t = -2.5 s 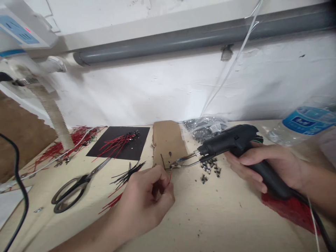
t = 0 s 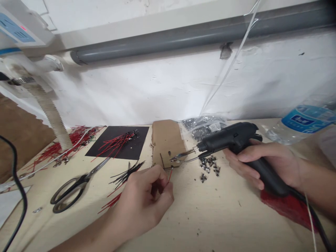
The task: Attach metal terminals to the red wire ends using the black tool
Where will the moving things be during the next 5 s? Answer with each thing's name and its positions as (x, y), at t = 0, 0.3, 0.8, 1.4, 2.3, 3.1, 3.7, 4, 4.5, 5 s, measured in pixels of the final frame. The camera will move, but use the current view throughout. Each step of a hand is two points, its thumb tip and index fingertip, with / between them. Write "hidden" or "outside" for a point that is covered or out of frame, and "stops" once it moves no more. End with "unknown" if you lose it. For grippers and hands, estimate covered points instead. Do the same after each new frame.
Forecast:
red wire with small metal terminal: (169, 180) (169, 179) (170, 178) (170, 175) (169, 172) (170, 173) (170, 176) (171, 177) (171, 178) (171, 180)
left hand: (168, 186)/(163, 193) (167, 186)/(163, 193) (168, 184)/(164, 193) (171, 179)/(166, 189) (170, 175)/(164, 187) (170, 176)/(163, 189) (171, 177)/(163, 191) (172, 179)/(164, 192) (172, 181)/(164, 195) (172, 181)/(165, 195)
right hand: (238, 157)/(240, 166) (237, 157)/(241, 166) (237, 152)/(237, 159) (236, 149)/(236, 158) (233, 152)/(236, 160) (232, 152)/(237, 161) (232, 154)/(237, 162) stops

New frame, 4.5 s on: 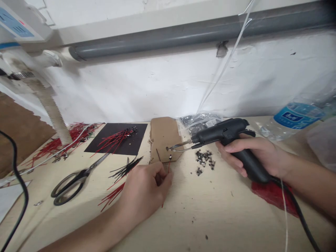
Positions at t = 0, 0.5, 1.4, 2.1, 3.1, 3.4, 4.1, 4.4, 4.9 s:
red wire with small metal terminal: (169, 172) (169, 174) (166, 183) (167, 186) (168, 184) (168, 184) (171, 184) (172, 184) (173, 184)
left hand: (169, 174)/(162, 188) (169, 174)/(162, 187) (166, 169)/(163, 178) (168, 171)/(166, 178) (165, 166)/(168, 161) (164, 165)/(166, 160) (165, 167)/(166, 161) (165, 169)/(166, 161) (163, 167)/(164, 167)

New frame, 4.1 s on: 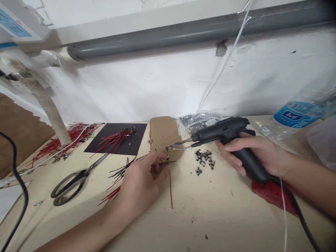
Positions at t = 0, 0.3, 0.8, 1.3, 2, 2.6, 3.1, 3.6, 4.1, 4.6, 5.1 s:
black soldering gun: (232, 130) (231, 130) (231, 130) (231, 130) (230, 130) (229, 133) stops
short black wire: (156, 150) (156, 150) (156, 150) (160, 159) (163, 168) (155, 148) (156, 152) (161, 155) stops
left hand: (165, 167)/(166, 161) (165, 169)/(166, 161) (163, 167)/(163, 167) (153, 165)/(164, 150) (160, 164)/(165, 167) (152, 153)/(155, 144) (155, 162)/(156, 145) (155, 159)/(163, 157) stops
right hand: (225, 147)/(227, 153) (224, 147)/(228, 154) (224, 146)/(228, 154) (225, 147)/(230, 155) (225, 148)/(230, 155) (225, 150)/(224, 156) (223, 151)/(221, 155) stops

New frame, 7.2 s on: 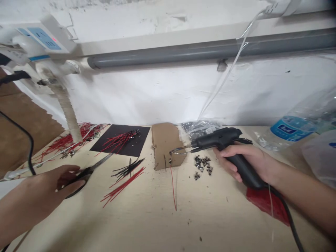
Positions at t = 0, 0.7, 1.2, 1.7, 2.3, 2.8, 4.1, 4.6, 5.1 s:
black soldering gun: (227, 139) (226, 138) (233, 132) (240, 129) (240, 132) (239, 132) (239, 132) (246, 140) (208, 200)
black-handled scissors: hidden hidden (123, 130) (137, 148) (147, 161) (148, 162) (149, 161) (132, 145) (134, 146)
right hand: (218, 152)/(221, 160) (220, 151)/(220, 157) (225, 143)/(226, 150) (232, 140)/(229, 146) (239, 142)/(235, 150) (237, 143)/(234, 151) (237, 143)/(234, 151) (229, 150)/(226, 152) (220, 189)/(202, 181)

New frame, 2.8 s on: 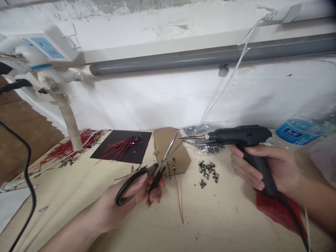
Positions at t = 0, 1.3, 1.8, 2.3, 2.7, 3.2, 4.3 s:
black soldering gun: (247, 137) (247, 138) (255, 146) (217, 211) stops
black-handled scissors: (155, 172) (156, 170) (138, 153) (141, 154) (146, 162) (140, 155) (141, 153)
left hand: (142, 174)/(162, 183) (142, 175)/(161, 184) (137, 158)/(143, 159) (144, 161)/(142, 158) (148, 170)/(145, 161) (142, 159)/(138, 157) (143, 161)/(137, 160)
right hand: (246, 149)/(243, 157) (245, 149)/(243, 157) (238, 156)/(234, 158) (230, 198)/(210, 190) (232, 197)/(210, 188) stops

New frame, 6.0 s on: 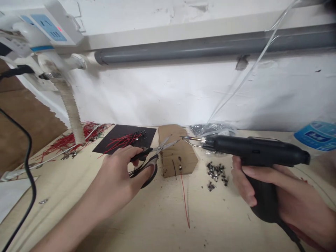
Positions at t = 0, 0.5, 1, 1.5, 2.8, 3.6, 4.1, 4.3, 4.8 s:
black soldering gun: (258, 154) (258, 159) (258, 161) (258, 165) (257, 165) (259, 164) (261, 163) (261, 168) (261, 169)
black-handled scissors: (152, 155) (153, 157) (153, 156) (146, 152) (151, 154) (154, 154) stops
left hand: (153, 163)/(146, 163) (154, 167)/(146, 165) (152, 166)/(146, 164) (147, 159)/(142, 161) (152, 163)/(146, 162) (154, 164)/(147, 162) stops
right hand: (242, 162)/(235, 167) (238, 167)/(233, 172) (236, 171)/(231, 171) (236, 175)/(231, 175) (237, 177)/(233, 177) (237, 173)/(233, 176) (241, 175)/(234, 176) (240, 177)/(235, 177) (237, 176)/(232, 177)

